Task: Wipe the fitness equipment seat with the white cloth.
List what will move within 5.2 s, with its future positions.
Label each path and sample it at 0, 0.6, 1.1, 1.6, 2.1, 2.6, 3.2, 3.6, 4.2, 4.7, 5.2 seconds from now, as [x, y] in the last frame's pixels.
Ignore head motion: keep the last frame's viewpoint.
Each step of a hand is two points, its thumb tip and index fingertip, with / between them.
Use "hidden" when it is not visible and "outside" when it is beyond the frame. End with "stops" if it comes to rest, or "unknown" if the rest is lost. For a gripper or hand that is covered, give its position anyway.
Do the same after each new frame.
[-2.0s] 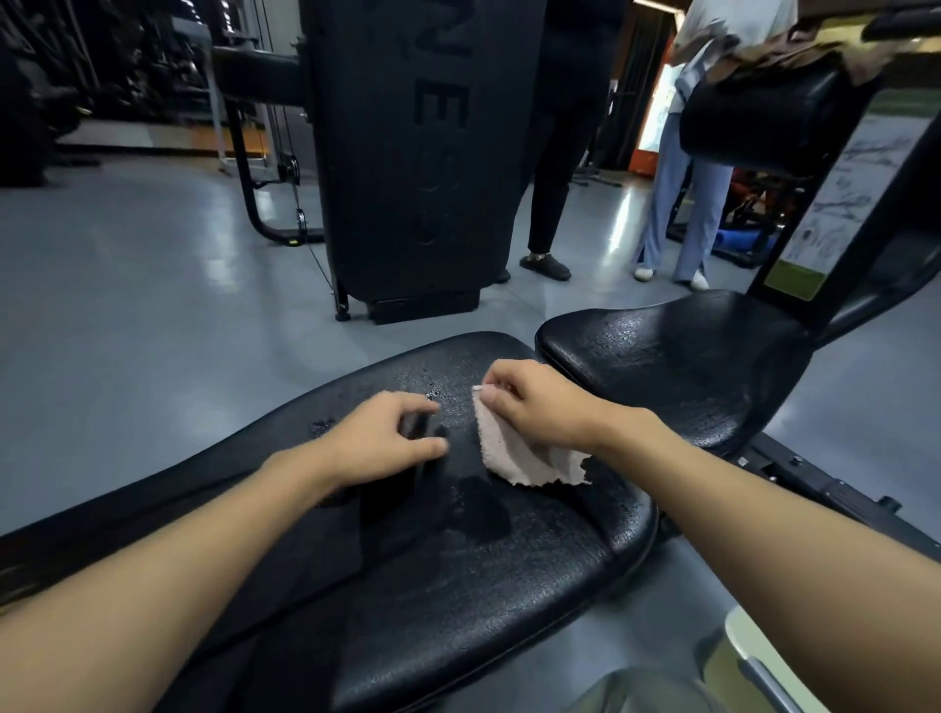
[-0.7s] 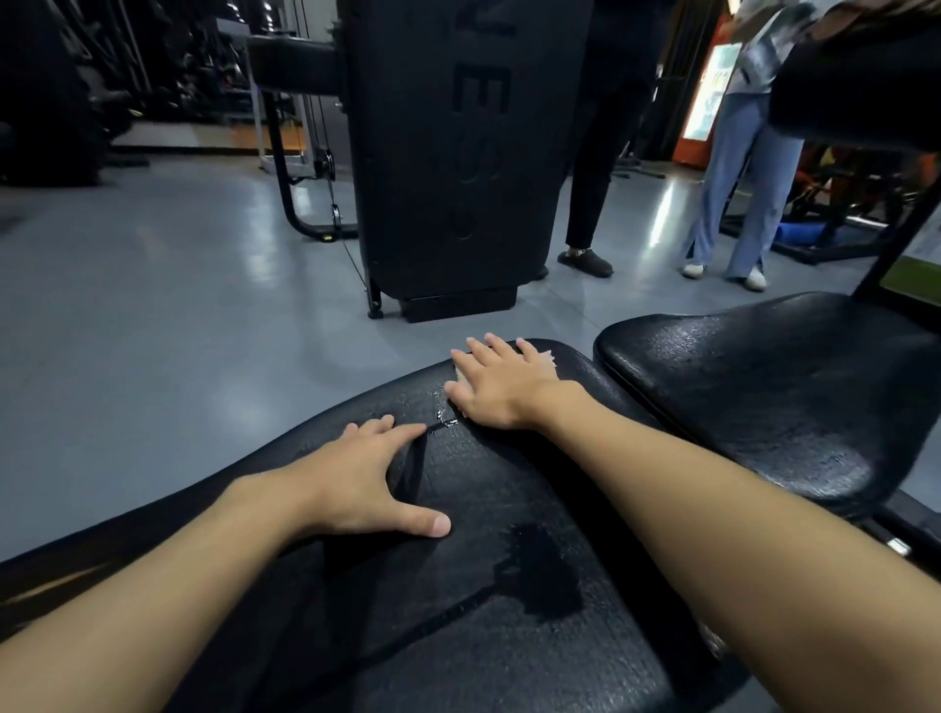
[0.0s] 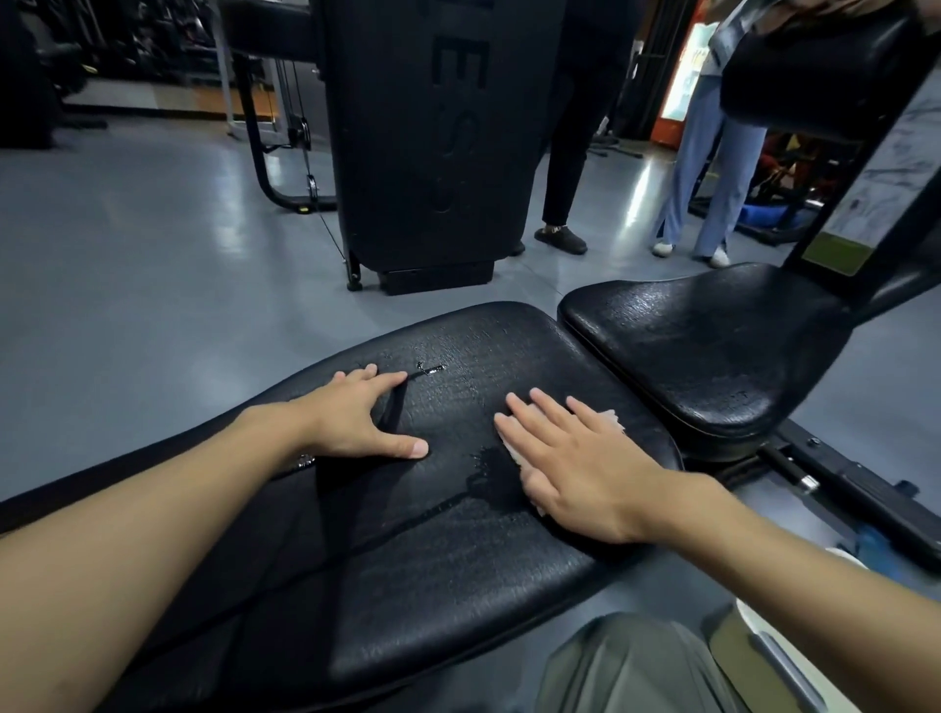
white cloth: [559, 448] [533, 429] [461, 327] [499, 421] [529, 504] [479, 381] [452, 349] [515, 467] [478, 458] [415, 335] [449, 468]
left hand: [428, 452]/[404, 371] [391, 443]/[383, 373] [390, 443]/[386, 371] [389, 441]/[380, 374] [392, 443]/[380, 376] [388, 436]/[381, 373] [388, 441]/[382, 374] [395, 441]/[376, 378] [350, 468]/[348, 390] [353, 472]/[343, 381] [351, 469]/[336, 388]
right hand: [530, 464]/[496, 409] [490, 431]/[476, 387] [418, 330]/[418, 308] [453, 428]/[444, 385] [492, 536]/[478, 471] [429, 390]/[427, 350] [405, 362]/[405, 330] [460, 511]/[451, 450] [439, 488]/[425, 428] [371, 342]/[377, 326] [399, 508]/[394, 446]

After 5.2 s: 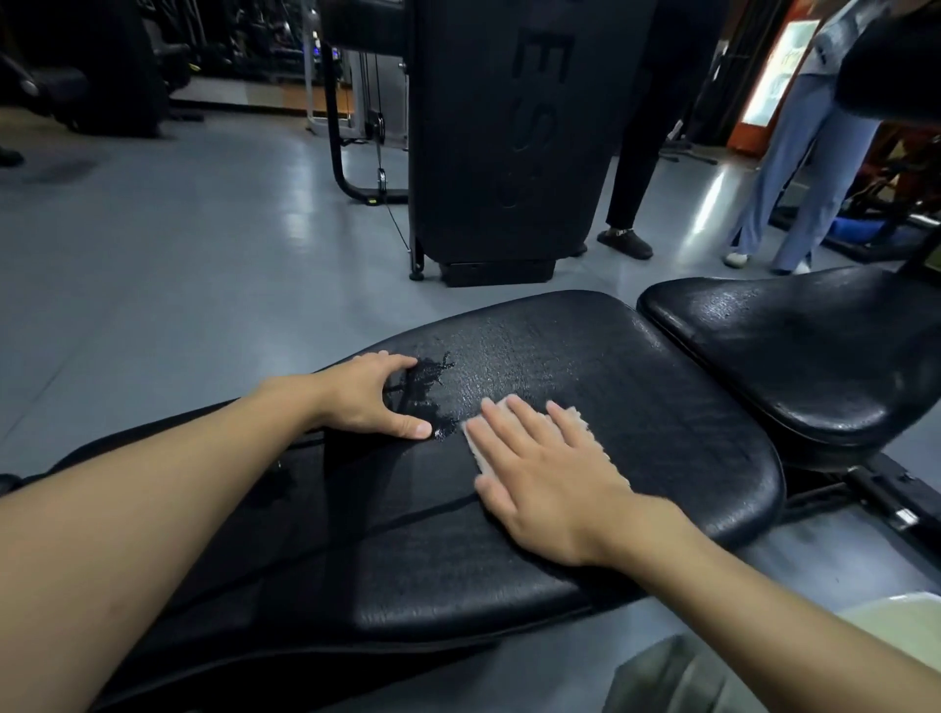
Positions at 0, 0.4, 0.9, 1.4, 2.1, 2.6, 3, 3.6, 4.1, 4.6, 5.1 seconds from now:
white cloth: [529, 442] [540, 506] [484, 391] [454, 336] [508, 526] [441, 393] [419, 340] [448, 512] [423, 467] [392, 346] [393, 477]
left hand: [430, 436]/[415, 359] [421, 434]/[404, 368] [381, 454]/[379, 371] [381, 454]/[378, 373] [370, 458]/[362, 385] [358, 455]/[354, 378] [357, 454]/[350, 384] [360, 463]/[340, 394] [326, 468]/[325, 394] [326, 466]/[326, 390] [326, 470]/[320, 396]
right hand: [482, 474]/[473, 418] [512, 556]/[502, 499] [440, 406]/[431, 368] [414, 347]/[412, 329] [474, 598]/[463, 521] [400, 412]/[396, 372] [376, 350]/[381, 329] [405, 570]/[405, 493] [379, 497]/[375, 442] [345, 360]/[353, 339] [344, 523]/[347, 453]

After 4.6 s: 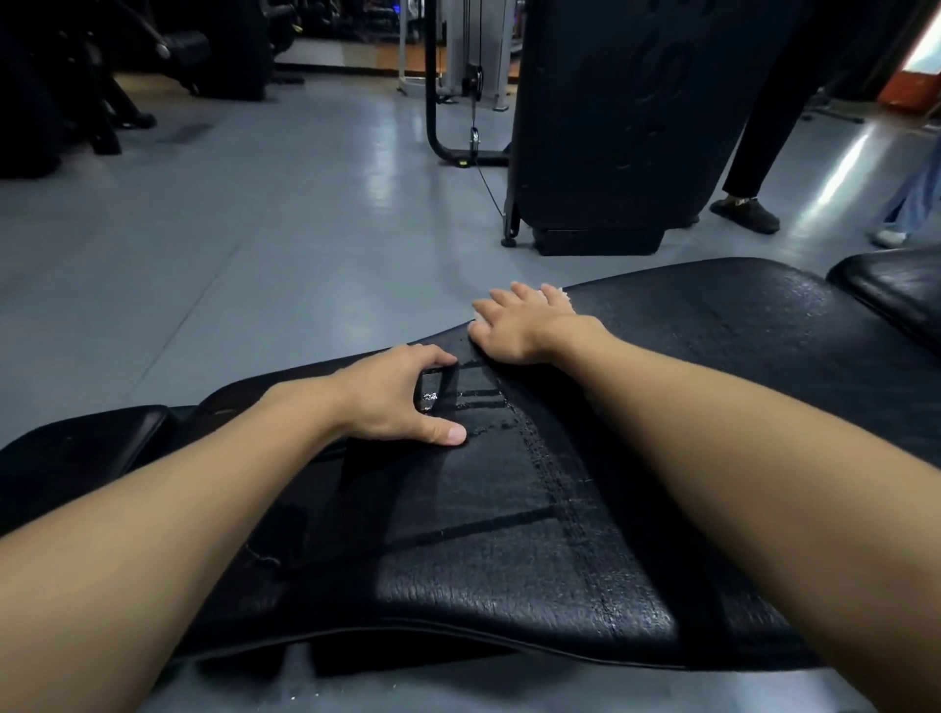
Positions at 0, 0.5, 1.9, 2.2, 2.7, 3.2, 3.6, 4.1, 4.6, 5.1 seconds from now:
white cloth: [522, 310] [552, 457] [496, 365] [510, 494] [480, 460] [443, 341] [435, 390] [387, 534] [416, 346] [355, 510]
left hand: [462, 433]/[457, 352] [466, 438]/[453, 358] [427, 461]/[424, 364] [425, 462]/[415, 373] [375, 490]/[377, 393] [378, 485]/[375, 393] [362, 479]/[367, 394] [332, 472]/[349, 399] [293, 486]/[329, 410] [292, 485]/[329, 412]
right hand: [475, 321]/[478, 299] [505, 503]/[494, 423] [450, 377]/[442, 342] [470, 549]/[462, 474] [436, 492]/[423, 430] [399, 356]/[397, 333] [389, 406]/[388, 367] [349, 565]/[358, 486] [366, 353]/[380, 333] [302, 548]/[321, 473]

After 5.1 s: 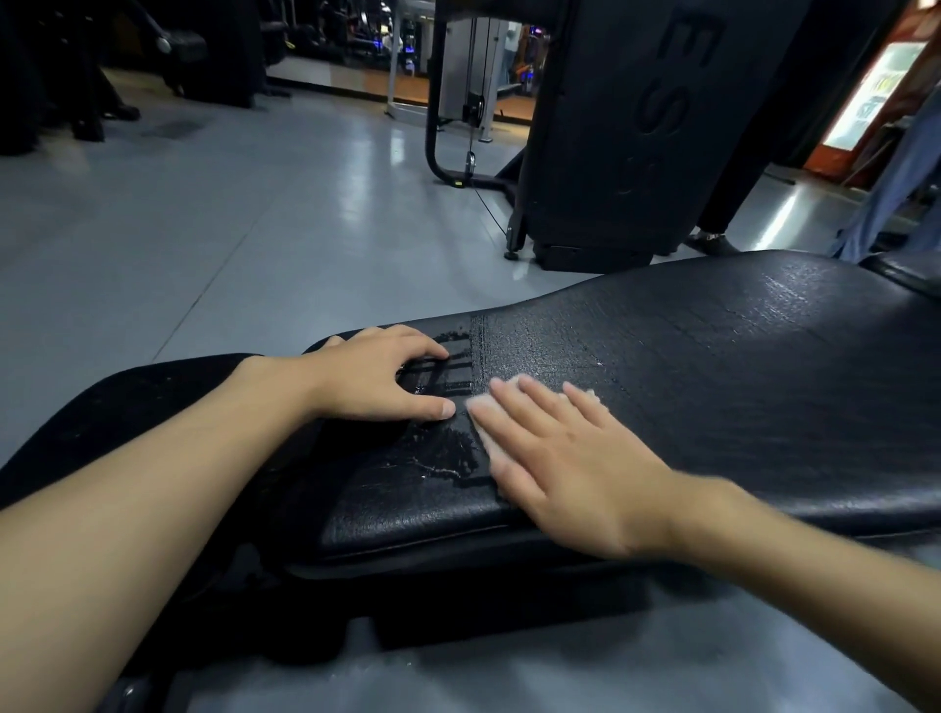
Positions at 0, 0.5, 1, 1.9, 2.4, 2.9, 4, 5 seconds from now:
white cloth: [526, 425] [503, 386] [485, 332] [452, 342] [442, 375] [428, 401] [384, 457] [349, 479]
left hand: [459, 404]/[453, 356] [420, 419]/[416, 359] [391, 444]/[394, 369] [364, 443]/[370, 370] [355, 440]/[361, 367] [335, 429]/[343, 366] [310, 414]/[325, 372] [273, 400]/[297, 368]
right hand: [492, 452]/[475, 400] [460, 393]/[446, 357] [440, 335]/[438, 313] [409, 343]/[407, 319] [402, 385]/[394, 350] [389, 420]/[378, 374] [348, 489]/[334, 426] [315, 540]/[304, 466]

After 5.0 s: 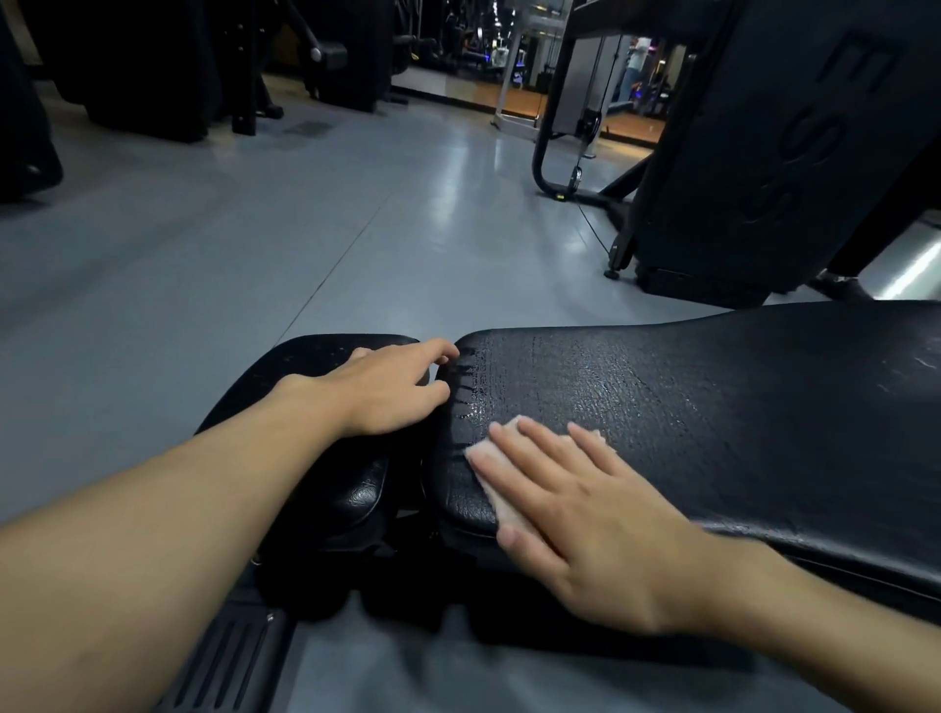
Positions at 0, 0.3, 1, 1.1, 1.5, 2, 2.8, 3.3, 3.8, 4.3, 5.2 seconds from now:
white cloth: [528, 469] [511, 423] [494, 422] [497, 449] [502, 366] [481, 365] [488, 458] [500, 347] [712, 339] outside [715, 355]
left hand: [446, 383]/[459, 357] [425, 384]/[454, 351] [416, 394]/[447, 346] [414, 392]/[447, 349] [403, 388]/[447, 346] [398, 378]/[436, 342] [411, 376]/[459, 357] [438, 363]/[469, 325] [700, 369]/[684, 329] outside/[905, 345] [599, 419]/[580, 366]
right hand: [503, 520]/[478, 449] [484, 428]/[465, 385] [459, 438]/[442, 393] [470, 485]/[445, 429] [471, 364]/[463, 338] [437, 377]/[430, 355] [458, 486]/[432, 427] [460, 351]/[452, 325] [683, 328]/[666, 309] outside [674, 350]/[661, 342]

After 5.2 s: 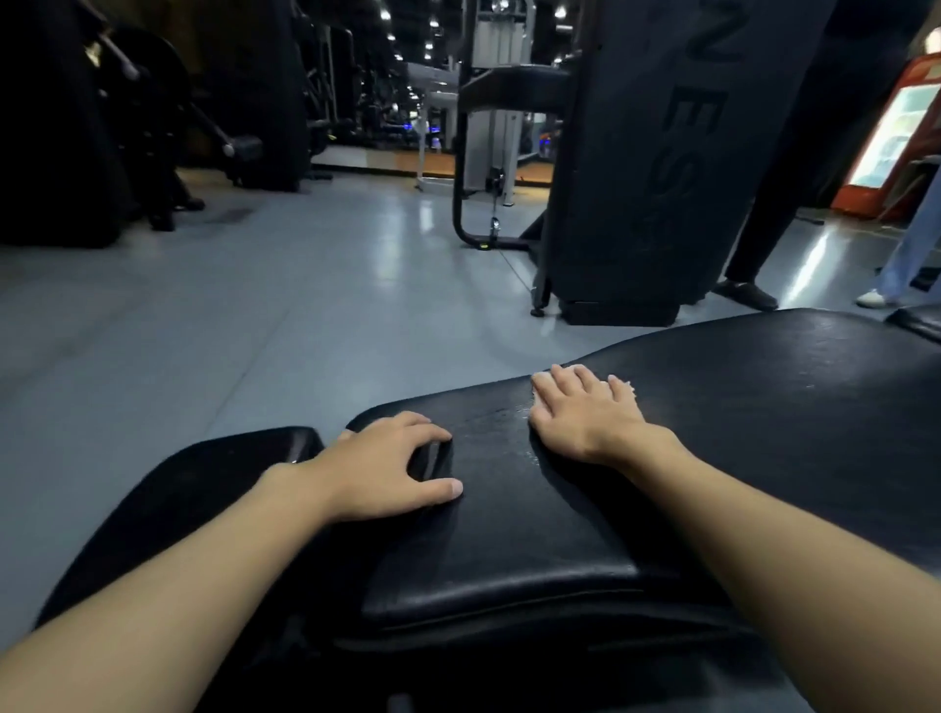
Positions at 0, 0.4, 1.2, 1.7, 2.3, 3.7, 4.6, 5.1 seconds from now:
white cloth: [581, 397] [416, 434] [717, 389] outside [656, 417] [896, 418] [794, 513] [457, 590]
left hand: [467, 484]/[456, 431] [327, 539]/[317, 480] [696, 469]/[644, 409] [863, 436]/[798, 391] [568, 488]/[547, 428] [835, 454]/[811, 422] [642, 456]/[687, 449] [464, 459]/[500, 467]
right hand: [542, 400]/[537, 391] [368, 450]/[371, 419] [686, 396]/[663, 364] [919, 365]/[894, 339] [620, 427]/[604, 399] [877, 415]/[832, 378] [778, 520]/[721, 455] [436, 606]/[404, 528]

